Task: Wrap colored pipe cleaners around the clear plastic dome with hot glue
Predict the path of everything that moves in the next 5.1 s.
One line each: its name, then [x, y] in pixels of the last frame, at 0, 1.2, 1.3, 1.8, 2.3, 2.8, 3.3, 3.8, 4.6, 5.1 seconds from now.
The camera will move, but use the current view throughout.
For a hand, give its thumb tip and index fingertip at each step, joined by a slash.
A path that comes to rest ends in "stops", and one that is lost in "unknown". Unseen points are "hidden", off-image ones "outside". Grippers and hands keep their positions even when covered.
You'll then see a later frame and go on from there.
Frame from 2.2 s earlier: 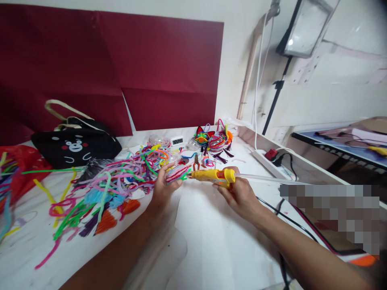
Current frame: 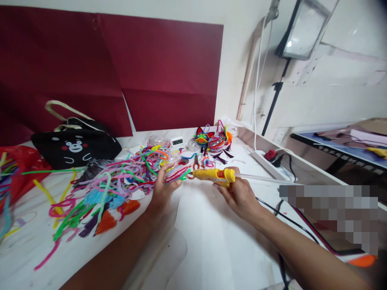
yellow hot glue gun: [218, 176] [223, 168] [223, 168] [207, 196] [201, 200] stops
clear plastic dome wrapped in pipe cleaners: [177, 173] [174, 171] [173, 171] [172, 171] [174, 172] [174, 173] [174, 173] [175, 174] [111, 154] [147, 179]
left hand: [181, 180]/[174, 165] [178, 178]/[172, 165] [176, 177]/[170, 165] [172, 175]/[168, 165] [176, 178]/[173, 164] [176, 179]/[173, 165] [178, 180]/[173, 164] [181, 181]/[174, 167] [116, 157]/[107, 147] [147, 187]/[142, 170]
right hand: [218, 184]/[221, 186] [217, 178]/[225, 174] [216, 178]/[223, 173] [209, 204]/[215, 198] [186, 180]/[193, 181] [180, 176]/[190, 180] [180, 178]/[188, 178] [179, 180]/[192, 172] [174, 159]/[170, 159] [155, 153]/[147, 154]

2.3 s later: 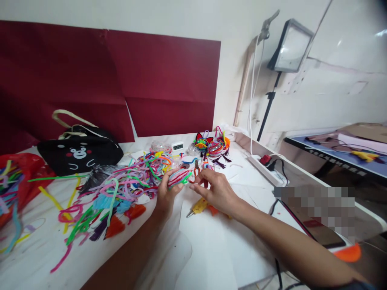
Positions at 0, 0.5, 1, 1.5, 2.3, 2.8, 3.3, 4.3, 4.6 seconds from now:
clear plastic dome wrapped in pipe cleaners: [179, 177] [179, 178] [180, 178] [181, 179] [124, 163] [154, 185] [153, 185] [153, 187] [156, 179]
green pipe cleaner: hidden hidden hidden hidden hidden hidden [153, 152] [149, 150] [144, 159]
left hand: [181, 183]/[178, 170] [182, 184]/[178, 170] [184, 185]/[178, 170] [186, 186]/[179, 173] [128, 165]/[119, 157] [155, 192]/[150, 176] [155, 193]/[149, 177] [154, 193]/[143, 170] [154, 185]/[146, 163]
right hand: [192, 185]/[197, 186] [185, 181]/[194, 184] [186, 183]/[193, 183] [186, 185]/[196, 177] [178, 165]/[174, 165] [159, 160]/[152, 160] [156, 138]/[157, 140] [148, 141]/[149, 141] [144, 157]/[147, 156]

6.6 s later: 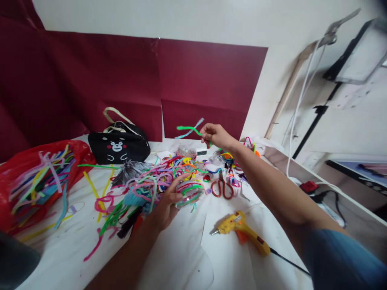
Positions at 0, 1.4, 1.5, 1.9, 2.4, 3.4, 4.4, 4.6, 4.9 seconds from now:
clear plastic dome wrapped in pipe cleaners: [189, 193] [227, 205] [234, 207] [236, 192] [230, 192] [232, 194] [230, 196] [231, 197] [231, 199]
green pipe cleaner: [195, 130] [247, 189] [251, 192] [272, 193] [261, 205] [256, 206] [253, 207] [254, 207] [251, 206]
left hand: [183, 195]/[189, 174] [221, 217]/[231, 189] [230, 220]/[237, 190] [238, 206]/[238, 181] [237, 202]/[232, 178] [243, 206]/[235, 181] [237, 208]/[231, 179] stops
right hand: [202, 138]/[202, 137] [252, 203]/[246, 192] [252, 202]/[245, 193] [276, 191]/[272, 199] [259, 206]/[259, 207] [255, 208]/[251, 205] [251, 207]/[251, 207] stops

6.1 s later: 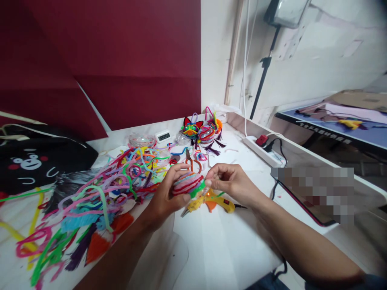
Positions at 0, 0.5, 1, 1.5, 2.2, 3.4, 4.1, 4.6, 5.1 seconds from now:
green pipe cleaner: [202, 187] [202, 186] [202, 187] [201, 190] [196, 194] [196, 186] [195, 186] [196, 184] [197, 183]
left hand: [191, 196]/[189, 168] [195, 192]/[188, 169] [191, 196]/[186, 166] [190, 201]/[186, 163] [187, 197]/[184, 160] [197, 190]/[186, 171] [194, 190]/[185, 171] [193, 188]/[183, 170] [192, 186]/[183, 171]
right hand: [204, 188]/[208, 183] [202, 187]/[207, 183] [203, 186]/[207, 183] [203, 190]/[205, 179] [203, 191]/[191, 184] [195, 192]/[196, 177] [197, 188]/[195, 178] [197, 189]/[195, 176] [198, 187]/[206, 184]

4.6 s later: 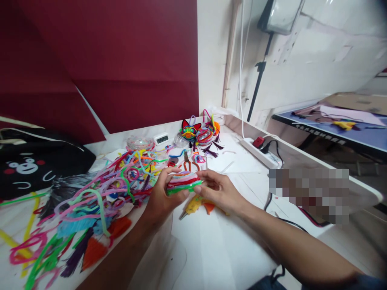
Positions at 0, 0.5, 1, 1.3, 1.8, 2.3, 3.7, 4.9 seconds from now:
yellow hot glue gun: [199, 202] [199, 202] [199, 202] [199, 202] [199, 202] [199, 202] [205, 179] [209, 183]
clear plastic dome wrapped in pipe cleaners: [184, 183] [182, 183] [183, 183] [182, 183] [178, 190] [159, 191] [149, 189] [158, 195]
green pipe cleaner: [193, 186] [194, 186] [193, 186] [192, 187] [188, 193] [175, 190] [168, 186] [170, 199]
left hand: [191, 190]/[180, 172] [189, 188]/[180, 173] [188, 190]/[181, 174] [189, 190]/[181, 175] [178, 195]/[172, 182] [161, 199]/[153, 184] [152, 198]/[141, 183] [165, 204]/[154, 187]
right hand: [194, 191]/[193, 179] [195, 189]/[203, 186] [195, 189]/[203, 189] [193, 189]/[202, 189] [194, 191]/[199, 190] [207, 197]/[208, 193] [216, 190]/[214, 185] [208, 198]/[209, 185]

